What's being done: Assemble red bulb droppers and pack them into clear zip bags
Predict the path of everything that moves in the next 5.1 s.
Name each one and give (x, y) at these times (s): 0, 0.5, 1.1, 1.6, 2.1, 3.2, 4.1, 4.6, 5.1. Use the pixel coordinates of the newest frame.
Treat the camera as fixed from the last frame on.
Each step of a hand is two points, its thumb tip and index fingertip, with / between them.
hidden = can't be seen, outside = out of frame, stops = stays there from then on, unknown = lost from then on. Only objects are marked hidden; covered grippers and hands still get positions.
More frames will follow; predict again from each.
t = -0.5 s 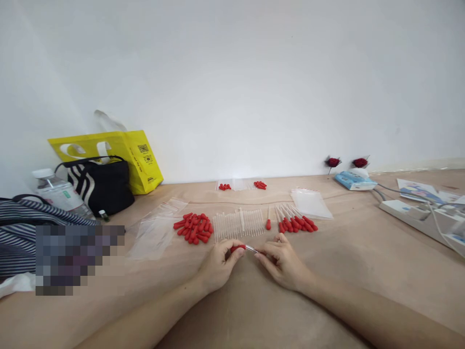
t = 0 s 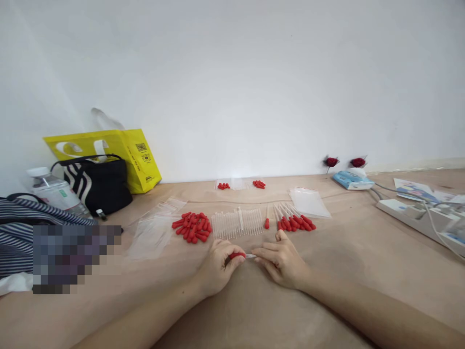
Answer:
red rubber bulb: (238, 255) (237, 261) (237, 247) (262, 225) (274, 224) hidden hidden (278, 226) (278, 226)
clear dropper tube: (251, 256) (249, 259) (251, 246) (265, 208) (273, 209) hidden hidden (276, 213) (276, 213)
red rubber bulb: hidden hidden hidden hidden hidden hidden (202, 211) (240, 258) (240, 250)
clear dropper tube: hidden hidden hidden hidden hidden hidden (276, 213) (260, 241) (255, 247)
left hand: (243, 256)/(244, 261) (246, 260)/(245, 266) (241, 248)/(243, 254) (244, 253)/(245, 241) (239, 253)/(242, 252) (228, 237)/(227, 238) (202, 212)/(203, 215) (241, 265)/(243, 252) (240, 252)/(244, 250)
right hand: (259, 258)/(250, 258) (255, 259)/(251, 265) (253, 247)/(252, 241) (261, 206)/(259, 199) (269, 212)/(272, 209) (259, 214)/(264, 215) (277, 219)/(275, 222) (270, 247)/(257, 240) (266, 250)/(255, 247)

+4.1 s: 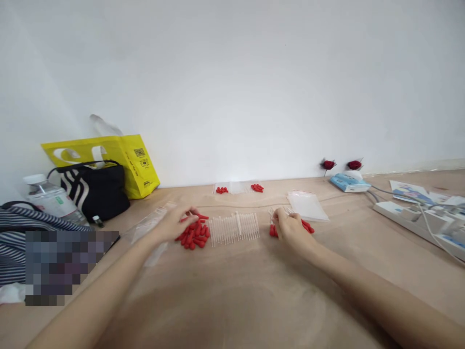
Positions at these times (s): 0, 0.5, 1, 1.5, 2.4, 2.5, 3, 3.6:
red rubber bulb: (200, 216) (239, 263) (238, 255) (236, 254) (237, 267) (237, 268) (235, 260) (247, 248)
clear dropper tube: (275, 217) (258, 245) (254, 252) (249, 254) (249, 265) (249, 265) (251, 259) (251, 231)
left hand: (200, 217)/(201, 220) (239, 271)/(242, 257) (238, 258)/(243, 255) (240, 254)/(244, 258) (244, 267)/(243, 275) (244, 268)/(244, 275) (242, 260)/(243, 266) (243, 261)/(245, 256)
right hand: (275, 223)/(274, 226) (269, 251)/(256, 244) (264, 255)/(254, 252) (257, 262)/(247, 258) (258, 265)/(250, 269) (257, 265)/(250, 270) (257, 264)/(250, 258) (252, 219)/(251, 226)

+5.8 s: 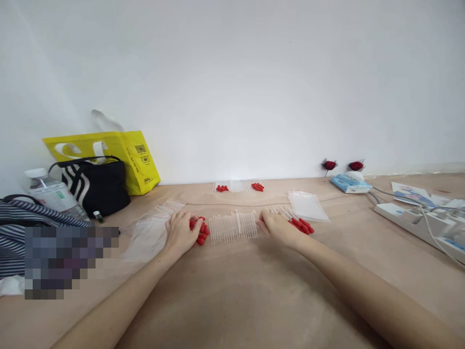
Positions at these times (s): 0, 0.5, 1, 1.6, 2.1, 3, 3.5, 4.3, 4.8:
red rubber bulb: (195, 223) (234, 258) (236, 255) (237, 261) (236, 262) (238, 254) (273, 223) hidden hidden
clear dropper tube: (261, 222) (257, 253) (249, 256) (248, 262) (246, 261) (250, 244) (270, 209) hidden hidden
left hand: (201, 220)/(199, 223) (239, 261)/(243, 251) (239, 257)/(243, 258) (240, 259)/(241, 265) (240, 264)/(240, 268) (242, 257)/(243, 264) (239, 257)/(242, 257) (235, 253)/(237, 256) (193, 217)/(194, 218)
right hand: (260, 221)/(261, 226) (263, 257)/(256, 255) (257, 260)/(250, 260) (257, 264)/(248, 264) (254, 264)/(247, 267) (252, 243)/(248, 242) (265, 211)/(267, 206) (261, 221)/(264, 216) (256, 222)/(261, 228)

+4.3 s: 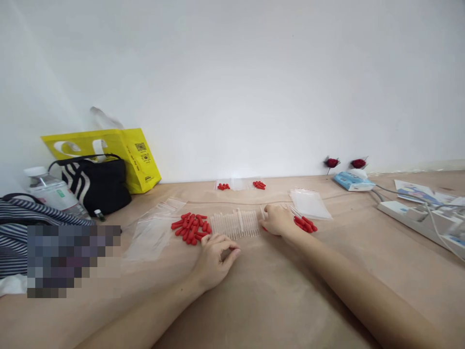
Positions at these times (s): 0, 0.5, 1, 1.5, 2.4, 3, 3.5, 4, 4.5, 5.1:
red rubber bulb: hidden hidden (201, 220) (213, 219) (235, 250) (235, 253) (236, 258) (239, 264) (241, 251) (269, 223)
clear dropper tube: hidden hidden (260, 219) (262, 231) (252, 250) (250, 255) (251, 261) (253, 262) (253, 244) (267, 210)
left hand: (237, 251)/(240, 254) (195, 215)/(195, 216) (209, 224)/(205, 224) (219, 224)/(217, 226) (237, 253)/(241, 252) (240, 252)/(242, 258) (242, 258)/(242, 266) (244, 266)/(245, 271) (242, 252)/(246, 264) (241, 257)/(243, 255)
right hand: (264, 219)/(266, 214) (258, 220)/(263, 226) (261, 215)/(267, 226) (270, 238)/(265, 238) (263, 258)/(258, 258) (260, 264)/(256, 266) (262, 266)/(255, 266) (261, 262)/(257, 267) (260, 247)/(256, 242) (266, 209)/(266, 206)

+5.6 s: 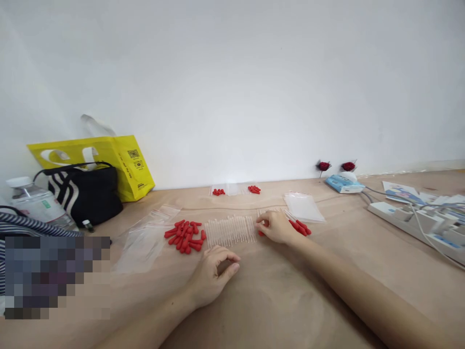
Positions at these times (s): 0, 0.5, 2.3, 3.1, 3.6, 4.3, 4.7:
red rubber bulb: hidden hidden (215, 232) (231, 259) (231, 264) (232, 267) (231, 271)
clear dropper tube: hidden hidden (262, 228) (246, 257) (245, 265) stops
left hand: (236, 265)/(239, 264) (236, 265)/(239, 265) (217, 242)/(222, 238) (236, 262)/(238, 262) (236, 265)/(239, 270) (234, 265)/(237, 275) (236, 272)/(239, 278)
right hand: (258, 223)/(258, 223) (261, 233)/(260, 232) (262, 228)/(262, 232) (255, 264)/(250, 265) (256, 268)/(247, 269) stops

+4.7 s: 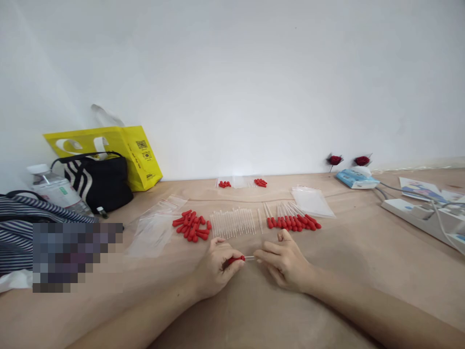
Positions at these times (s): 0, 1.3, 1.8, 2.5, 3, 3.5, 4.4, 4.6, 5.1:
red rubber bulb: (236, 260) (240, 262) (240, 261) (277, 214) hidden hidden (270, 224) stops
clear dropper tube: (250, 258) (253, 260) (252, 259) (279, 201) hidden hidden (267, 211) stops
red rubber bulb: hidden hidden hidden hidden hidden (201, 228) (235, 254) (236, 255) (238, 247)
clear dropper tube: hidden hidden hidden hidden hidden (256, 220) (261, 243) (259, 248) (253, 248)
left hand: (242, 261)/(244, 267) (248, 268)/(248, 265) (244, 262)/(246, 266) (241, 257)/(243, 249) (240, 254)/(243, 253) (209, 229)/(207, 230) (228, 254)/(231, 255) (233, 259)/(240, 250) (240, 250)/(243, 248)
right hand: (264, 259)/(255, 259) (259, 258)/(261, 270) (258, 258)/(256, 268) (272, 200)/(273, 206) (266, 210)/(268, 211) (260, 217)/(260, 221) (272, 247)/(265, 248) (270, 252)/(265, 253) (265, 256)/(260, 257)

